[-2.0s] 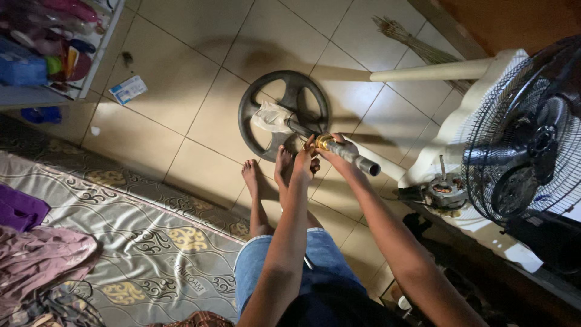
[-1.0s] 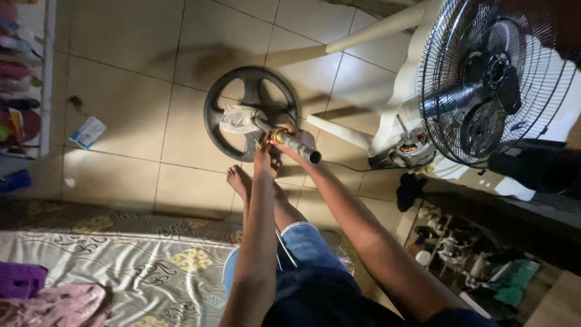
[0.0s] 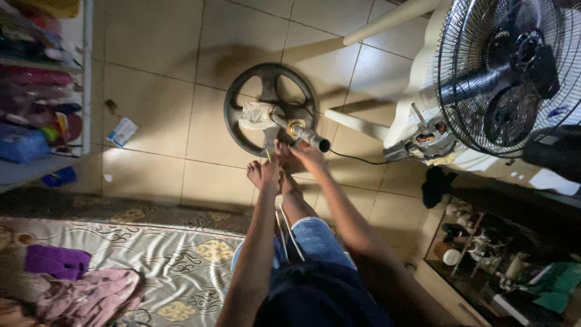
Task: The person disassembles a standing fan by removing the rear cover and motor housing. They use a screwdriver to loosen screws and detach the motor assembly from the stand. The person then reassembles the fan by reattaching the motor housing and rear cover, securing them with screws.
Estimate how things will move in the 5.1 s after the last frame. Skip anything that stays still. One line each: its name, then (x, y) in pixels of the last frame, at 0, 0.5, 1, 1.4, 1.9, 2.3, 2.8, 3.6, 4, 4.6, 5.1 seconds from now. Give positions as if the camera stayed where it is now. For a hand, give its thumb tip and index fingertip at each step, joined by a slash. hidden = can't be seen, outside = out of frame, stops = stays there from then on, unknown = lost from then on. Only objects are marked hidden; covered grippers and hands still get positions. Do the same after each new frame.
metal fan motor with wires: (430, 140) (430, 140) (421, 148) (418, 173) (422, 146) (397, 93) (355, 90) (343, 117) (341, 128) (328, 123) (329, 122)
yellow-handled screwdriver: (270, 160) (362, 160) (366, 155) (364, 169) (319, 164) (313, 110) (301, 111) (296, 124) (299, 135) (303, 131) (300, 136)
left hand: (277, 146)/(273, 152) (369, 168)/(368, 163) (380, 155)/(379, 145) (370, 172)/(368, 153) (336, 175)/(352, 153) (319, 141)/(331, 112) (316, 127)/(321, 109) (314, 138)/(313, 117) (315, 147)/(309, 116) (318, 141)/(314, 118) (309, 144)/(310, 126)
right hand: (287, 145)/(291, 145) (456, 170)/(463, 169) (425, 157)/(435, 160) (422, 187)/(431, 177) (440, 167)/(445, 114) (419, 113)/(424, 57) (383, 112)/(382, 55) (378, 111)/(369, 91) (358, 113)/(352, 91) (328, 125)/(303, 71) (337, 123)/(318, 70)

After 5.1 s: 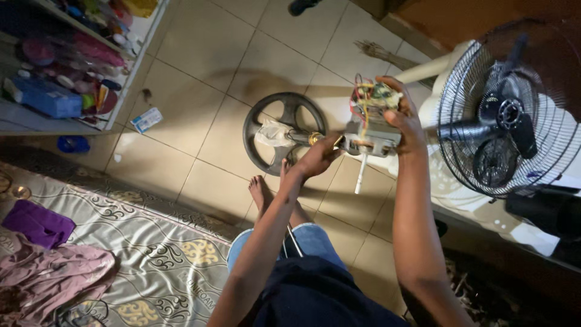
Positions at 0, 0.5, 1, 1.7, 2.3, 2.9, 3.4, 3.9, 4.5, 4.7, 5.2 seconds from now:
fan stand with round black base: (293, 134) (293, 134) (293, 134) (296, 137) (298, 137) (296, 134) (294, 136) (326, 149) (328, 145) (328, 145) (322, 144)
metal fan motor with wires: (374, 127) (369, 128) (364, 123) (367, 125) (366, 124) (350, 124) (342, 124) (341, 112) (327, 103) (329, 104) (323, 93)
yellow-handled screwdriver: (337, 144) (317, 130) (329, 125) (344, 120) (345, 120) (329, 125) (315, 129) (302, 133) (297, 130) (302, 133) (303, 136)
left hand: (343, 152)/(347, 137) (333, 127)/(341, 107) (344, 123)/(345, 99) (353, 128)/(349, 100) (356, 124)/(351, 101) (337, 127)/(331, 102) (322, 133)/(314, 107) (318, 114)/(322, 109) (314, 103)/(313, 89) (320, 102)/(317, 88) (321, 102)/(314, 84)
right hand: (389, 120)/(379, 82) (405, 116)/(390, 100) (334, 145)/(344, 138) (332, 143)/(339, 131) (346, 133)/(350, 125) (333, 131)/(335, 123) (372, 150)/(374, 135) (379, 126)/(365, 118) (349, 118)/(342, 97) (352, 117)/(341, 96) (349, 108)/(357, 88)

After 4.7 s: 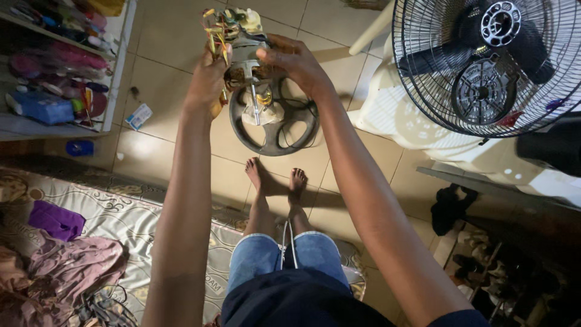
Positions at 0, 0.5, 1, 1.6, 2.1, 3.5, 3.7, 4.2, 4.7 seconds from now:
fan stand with round black base: (269, 104) (263, 104) (242, 106) (253, 104) (250, 104) (245, 111) (246, 109) (243, 110) (242, 116)
metal fan motor with wires: (243, 48) (234, 38) (233, 48) (245, 29) (250, 28) (262, 28) (263, 26) (265, 27) (275, 25)
yellow-handled screwdriver: (223, 92) (228, 95) (260, 98) (307, 62) (284, 42) (284, 48) (284, 49) (285, 53) (288, 52)
left hand: (229, 48)/(228, 33) (233, 48)/(225, 30) (222, 71)/(223, 34) (261, 42)/(232, 11) (264, 32)/(248, 14) (272, 31)/(261, 24) (274, 30)/(265, 24) (277, 32)/(238, 11) (285, 35)/(262, 15)
right hand: (264, 56)/(262, 39) (258, 45)/(266, 19) (277, 113)/(272, 113) (306, 66)/(306, 58) (280, 45)/(280, 39) (288, 49)/(284, 43) (283, 53)/(288, 49) (282, 53)/(292, 49) (289, 54)/(300, 52)

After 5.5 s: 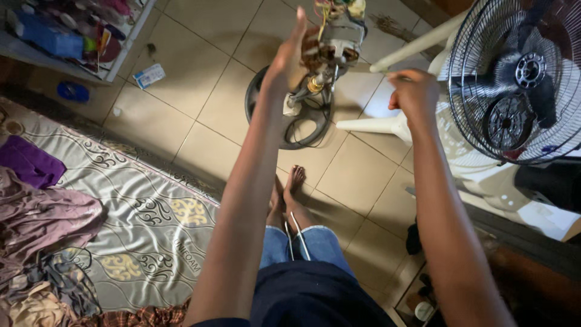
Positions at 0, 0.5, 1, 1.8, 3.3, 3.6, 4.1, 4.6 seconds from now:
fan stand with round black base: (298, 100) (278, 82) (280, 81) (279, 80) (277, 72) (291, 73) (322, 98) (322, 98)
metal fan motor with wires: (340, 38) (351, 42) (380, 81) (391, 84) (362, 74) (356, 83) (344, 78) (324, 58)
yellow-handled screwdriver: (357, 46) (356, 35) (385, 54) (421, 79) hidden (378, 101) (383, 88) hidden
left hand: (303, 22)/(322, 31) (323, 58)/(329, 58) (344, 108)/(344, 93) (386, 58)/(387, 64) (355, 71)/(349, 60) (354, 80)/(358, 74) (345, 81)/(347, 85) (322, 52)/(326, 35)
right hand: (389, 76)/(389, 76) (334, 64)/(372, 28) (371, 89)/(394, 68) (390, 93)/(407, 73) (376, 86)/(394, 63) (362, 101)/(367, 95) (358, 95)/(355, 90) (385, 155)/(381, 152)

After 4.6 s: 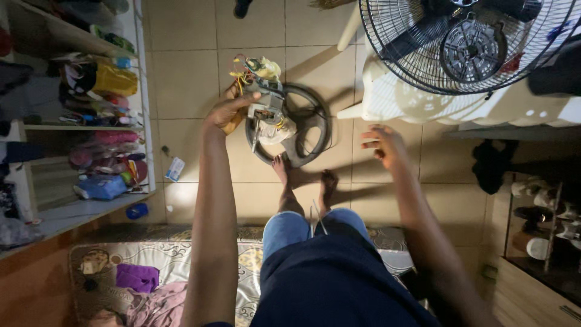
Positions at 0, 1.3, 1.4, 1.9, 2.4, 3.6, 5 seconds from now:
fan stand with round black base: (283, 124) (268, 125) (268, 125) (269, 128) (276, 129) (289, 132) (270, 120)
metal fan motor with wires: (265, 93) (248, 88) (248, 88) (265, 82) (276, 94) (286, 89) (240, 84)
black plastic motor housing: (556, 73) (556, 73) (556, 73) (556, 73) (556, 73) (556, 73) outside
left hand: (257, 95)/(256, 76) (241, 129)/(244, 130) (231, 114)/(232, 112) (261, 92)/(251, 82) (271, 105)/(259, 89) (266, 99)/(265, 89) (255, 181)/(251, 174)
right hand: (374, 128)/(370, 127) (356, 98)/(364, 93) (316, 103)/(317, 101) (284, 88)/(284, 84) (292, 106)/(301, 101) (299, 91)/(305, 85) outside

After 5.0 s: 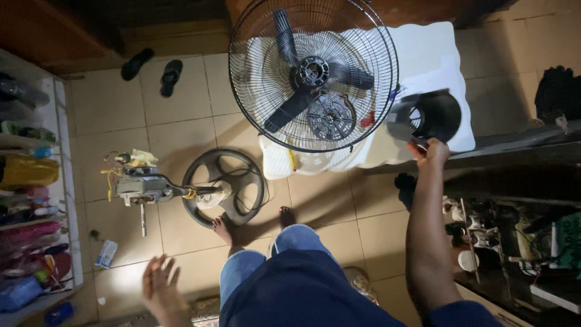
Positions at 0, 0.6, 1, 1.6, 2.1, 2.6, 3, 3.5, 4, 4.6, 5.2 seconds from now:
fan stand with round black base: (211, 190) (211, 190) (211, 190) (211, 190) (211, 190) (211, 190) (211, 190) (211, 190) (211, 190) (209, 188) (188, 189)
metal fan motor with wires: (139, 183) (139, 183) (139, 183) (139, 183) (139, 183) (139, 183) (139, 183) (139, 183) (139, 183) (154, 168) (176, 186)
black plastic motor housing: (427, 116) (435, 122) (403, 146) (303, 195) (307, 216) (152, 262) (63, 287) (109, 273) (213, 165) (224, 147) (177, 200)
left hand: (156, 267)/(154, 260) (318, 168)/(328, 170) (340, 133)/(361, 139) (254, 212)/(250, 206) (266, 209)/(276, 213) (169, 200)/(176, 199) (128, 232)/(106, 219) (152, 263)/(156, 239) (196, 227)/(194, 220) (179, 181)/(167, 179) (171, 196)/(171, 183)
right hand: (429, 136)/(427, 135) (461, 139)/(469, 114) (440, 131)/(434, 107) (317, 184)/(311, 173) (318, 190)/(308, 181) (239, 179)/(230, 155) (219, 203)/(216, 187) (247, 221)/(230, 214) (269, 169)/(257, 160) (279, 163)/(264, 154) (245, 190)/(231, 180)

